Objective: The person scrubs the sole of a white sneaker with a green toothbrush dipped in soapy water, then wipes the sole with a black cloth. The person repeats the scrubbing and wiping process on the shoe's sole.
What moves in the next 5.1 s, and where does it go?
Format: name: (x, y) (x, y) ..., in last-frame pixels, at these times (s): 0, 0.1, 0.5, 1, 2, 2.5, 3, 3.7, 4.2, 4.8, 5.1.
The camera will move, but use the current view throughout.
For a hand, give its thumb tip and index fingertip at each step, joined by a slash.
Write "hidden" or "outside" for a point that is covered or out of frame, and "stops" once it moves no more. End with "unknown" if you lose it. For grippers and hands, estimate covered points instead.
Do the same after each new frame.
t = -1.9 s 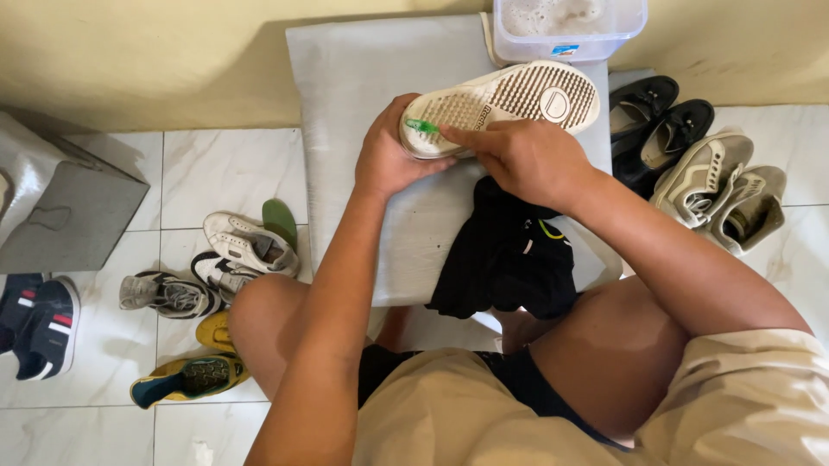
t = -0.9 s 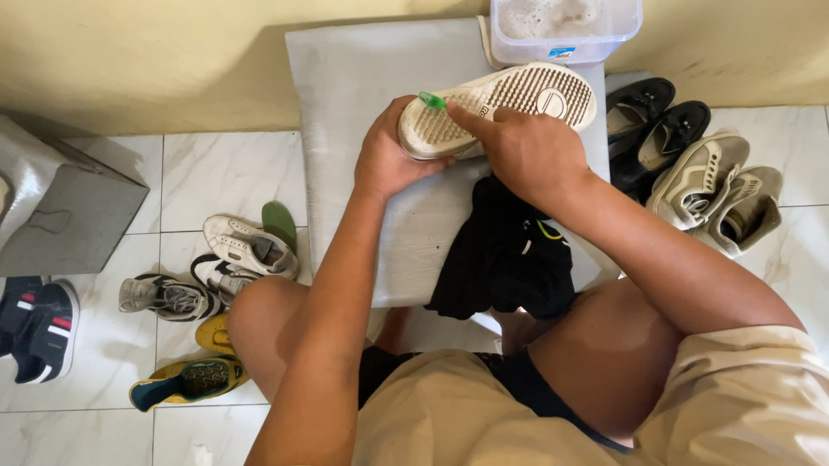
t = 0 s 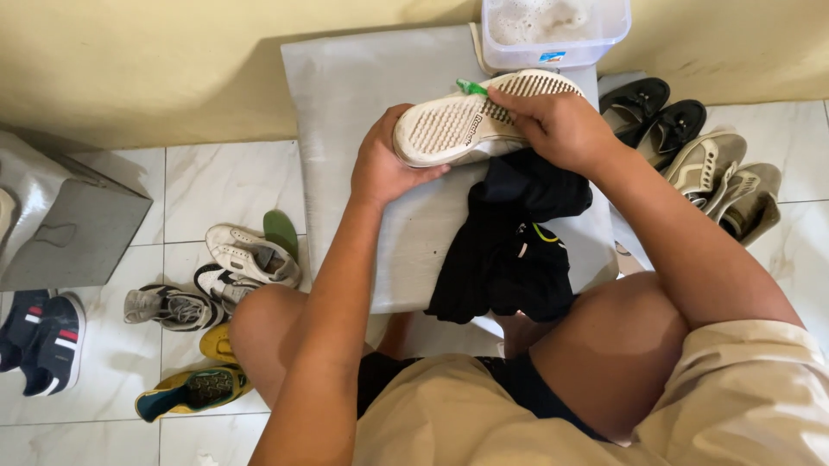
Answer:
white sneaker: (487, 118) (487, 116) (492, 116) (492, 115) (489, 113) (491, 108) (495, 113) (495, 114) (495, 117) (510, 113) (506, 113)
green toothbrush: (475, 88) (483, 80) (592, 13) (602, 13) (558, 22) (558, 22) hidden hidden hidden hidden hidden
black cloth: (508, 241) (508, 241) (508, 241) (508, 241) (508, 241) (507, 227) (511, 219) (506, 222) (498, 226) (502, 231) (516, 234)
left hand: (445, 174)/(418, 114) (445, 174)/(418, 112) (446, 172)/(418, 110) (446, 171)/(418, 110) (448, 171)/(418, 107) (455, 170)/(423, 107) (453, 170)/(423, 111) (453, 174)/(425, 111) (455, 172)/(425, 113) (447, 159)/(433, 115) (442, 152)/(432, 107)
right hand: (526, 122)/(493, 95) (531, 116)/(504, 85) (619, 50)/(604, 6) (655, 10)/outside (557, 134)/(559, 123) (504, 155)/(506, 149) (481, 116)/(474, 86) (453, 138)/(468, 84) (478, 113)/(495, 96) (401, 150)/(410, 141) (405, 176)/(415, 169)

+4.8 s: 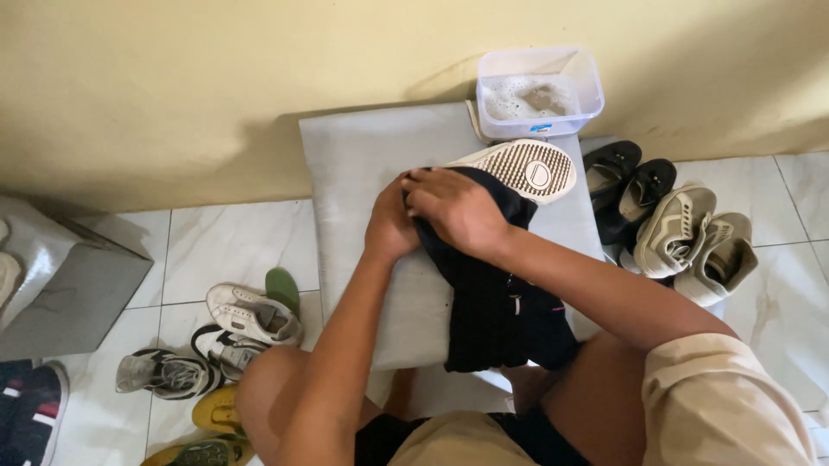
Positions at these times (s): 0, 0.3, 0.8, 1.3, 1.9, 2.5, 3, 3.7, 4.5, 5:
white sneaker: (495, 176) (491, 177) (482, 175) (478, 178) (476, 178) (477, 178) (474, 180) (478, 176) stops
black cloth: (499, 278) (502, 281) (496, 288) (493, 281) (490, 286) (488, 280) (484, 281) (487, 298) (489, 296) (489, 276)
left hand: (441, 217)/(427, 178) (436, 211)/(426, 172) (438, 234)/(417, 177) (445, 229)/(413, 175) stops
right hand: (401, 210)/(409, 202) (405, 233)/(414, 226) (448, 235)/(448, 224) (475, 183)/(482, 174) (465, 202)/(472, 192) (494, 177)/(489, 172) (464, 181)/(466, 173) (447, 237)/(448, 227) (440, 224)/(448, 214) (470, 169)/(468, 163)

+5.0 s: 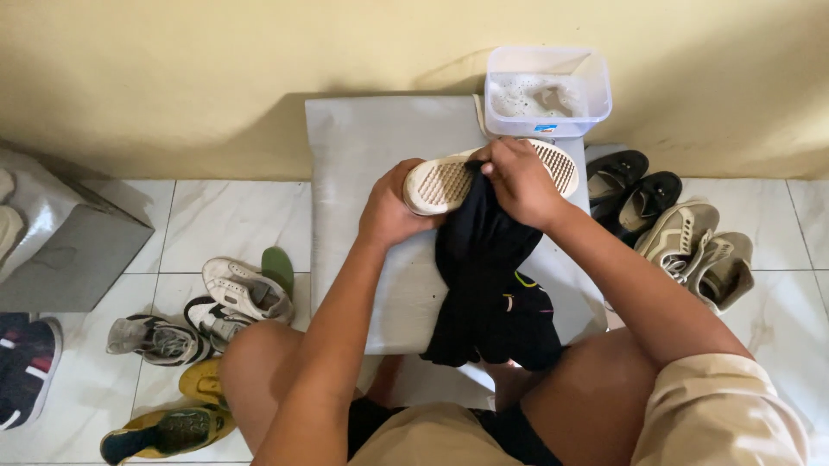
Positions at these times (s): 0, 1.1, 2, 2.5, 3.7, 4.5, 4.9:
green toothbrush: hidden hidden (546, 108) (585, 121) (505, 184) (516, 182) (512, 190)
right hand: (477, 167)/(476, 162) (583, 117)/(588, 115) (561, 113)/(569, 95) (617, 115)/(615, 112) (544, 189)/(542, 189) (550, 189)/(546, 181) (545, 195)/(542, 186)

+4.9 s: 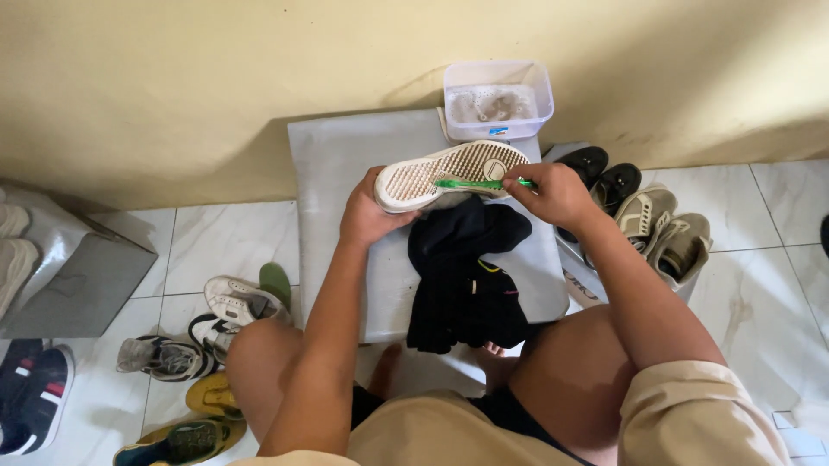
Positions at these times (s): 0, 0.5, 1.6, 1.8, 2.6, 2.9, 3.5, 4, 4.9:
right hand: (510, 185)/(507, 178) (504, 188)/(500, 181) (502, 191)/(498, 186) (506, 186)/(501, 178) (501, 183)/(496, 176) (491, 178)/(490, 169) (497, 179)/(493, 171) (504, 176)/(500, 167) (504, 178)/(500, 170)

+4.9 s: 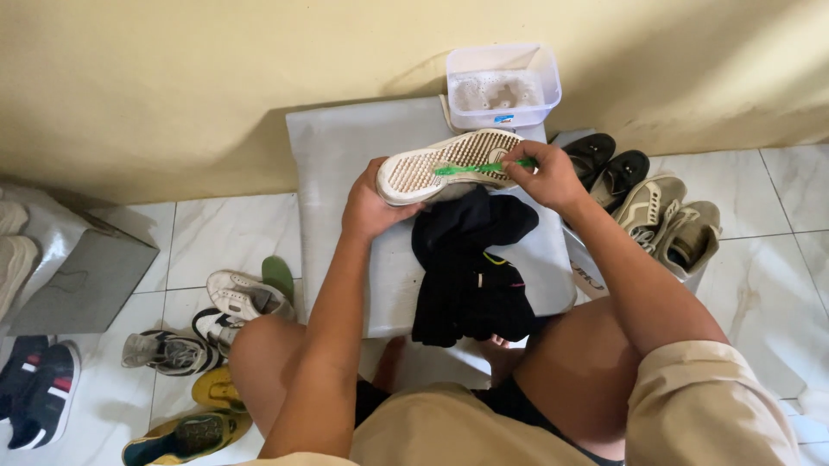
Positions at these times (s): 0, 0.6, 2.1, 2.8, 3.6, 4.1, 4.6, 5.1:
green toothbrush: (479, 168) (491, 161) (450, 226) (450, 224) (430, 224) (422, 220) (446, 212) (451, 192)
right hand: (507, 169)/(504, 161) (519, 163)/(515, 157) (487, 208)/(480, 206) (483, 232)/(495, 216) (491, 238)/(480, 213) (481, 235)/(472, 214) (496, 215)/(494, 207) (502, 210)/(493, 194)

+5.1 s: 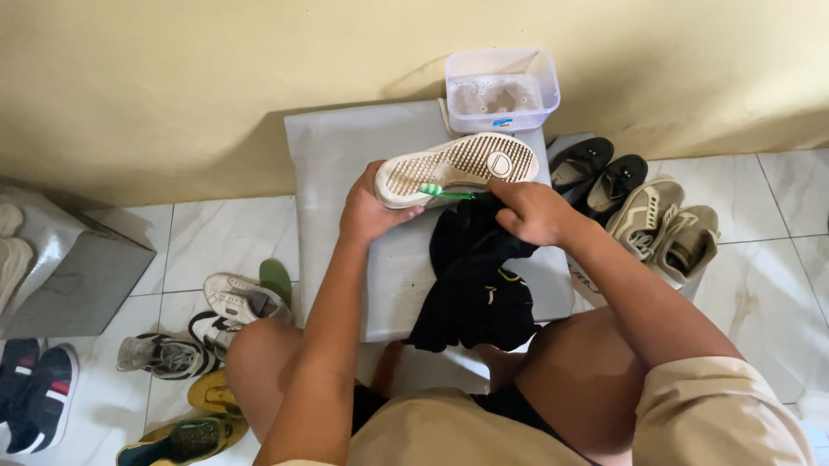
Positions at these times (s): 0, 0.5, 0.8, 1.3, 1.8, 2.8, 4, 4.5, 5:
green toothbrush: (449, 194) (632, 49) (549, 172) (460, 216) (488, 180) (456, 180) stops
black cloth: (477, 272) (508, 200) (492, 249) (488, 276) (486, 270) (485, 279) stops
right hand: (500, 213)/(492, 196) (587, 124)/(606, 92) (553, 199)/(541, 186) (489, 225)/(479, 225) (500, 200)/(492, 206) (495, 189)/(470, 177) (497, 190)/(476, 179) stops

